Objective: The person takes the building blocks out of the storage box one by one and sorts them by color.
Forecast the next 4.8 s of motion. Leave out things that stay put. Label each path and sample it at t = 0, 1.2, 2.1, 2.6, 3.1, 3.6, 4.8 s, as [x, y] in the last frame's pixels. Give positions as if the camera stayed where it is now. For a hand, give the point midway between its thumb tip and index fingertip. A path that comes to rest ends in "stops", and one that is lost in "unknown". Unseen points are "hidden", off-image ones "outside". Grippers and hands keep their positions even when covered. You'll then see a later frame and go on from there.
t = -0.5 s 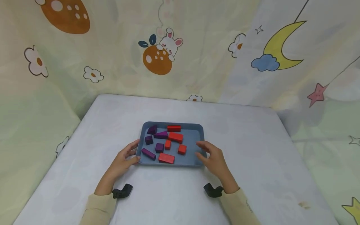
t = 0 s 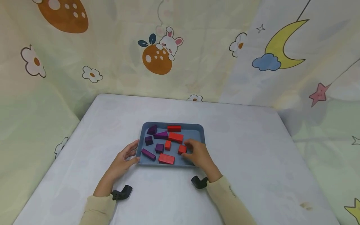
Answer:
red cube block: [182, 149] [213, 132] stops
red rectangular block: [167, 159] [167, 159] [167, 159] [167, 159] [166, 158] [171, 154] [228, 131]
right hand: [184, 151] [216, 132] [209, 133] [182, 150] [169, 159] [176, 155] [235, 131]

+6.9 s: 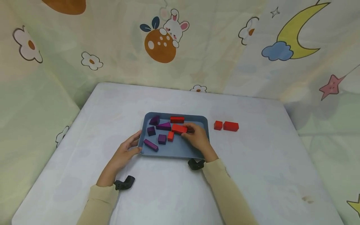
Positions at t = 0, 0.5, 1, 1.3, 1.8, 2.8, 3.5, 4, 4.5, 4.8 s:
red arch block: [179, 129] [199, 127] [225, 124] [238, 121] [249, 123] [247, 127] stops
right hand: [183, 130] [204, 127] [230, 124] [245, 122] [255, 124] [247, 121] [209, 124] [186, 129] [173, 134] [170, 136]

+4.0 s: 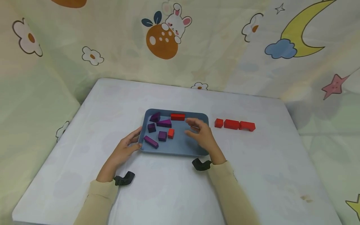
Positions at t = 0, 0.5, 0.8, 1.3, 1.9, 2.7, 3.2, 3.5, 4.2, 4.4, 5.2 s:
small red block: [171, 133] [171, 133] [171, 132] [184, 131] [226, 126] [259, 123] [259, 127] stops
right hand: [187, 126] [173, 132] [171, 133] [184, 132] [228, 126] [263, 122] [262, 127] [264, 124] [225, 110] [211, 110] [184, 119]

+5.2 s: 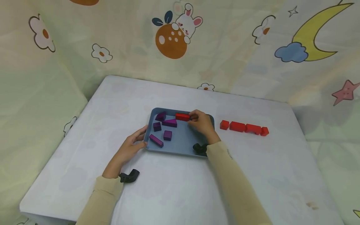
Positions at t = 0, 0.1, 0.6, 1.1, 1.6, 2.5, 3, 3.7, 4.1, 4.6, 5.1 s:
slim red bar block: [182, 117] [182, 117] [190, 118] [232, 117] [271, 124] [278, 132] stops
right hand: [190, 119] [188, 120] [195, 117] [239, 119] [279, 125] [285, 133] [279, 125] [238, 121] [211, 124] [183, 131] [169, 136]

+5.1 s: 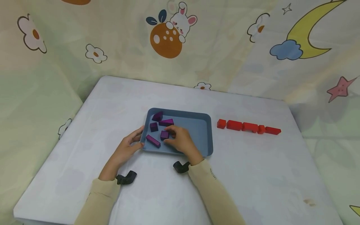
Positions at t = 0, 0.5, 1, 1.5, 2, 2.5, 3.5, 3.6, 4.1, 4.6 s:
purple cube block: [165, 135] [179, 133] [209, 127] [221, 130] [220, 135] stops
purple bar block: [153, 141] [153, 141] [153, 141] [153, 141] [153, 141] [153, 141] [153, 141] [153, 141] [154, 140] [184, 134]
right hand: [165, 136] [179, 133] [211, 127] [224, 130] [224, 133] [219, 131] [164, 141] [160, 141] [158, 141] [188, 134]

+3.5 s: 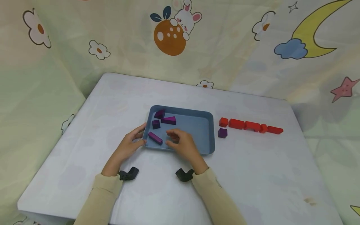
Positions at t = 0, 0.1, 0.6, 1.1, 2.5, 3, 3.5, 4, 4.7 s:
purple bar block: [155, 138] [155, 138] [157, 138] [186, 131] [237, 134] stops
right hand: [167, 138] [163, 139] [160, 139] [191, 132] [241, 134] [236, 128] [211, 122] [188, 120] [174, 121]

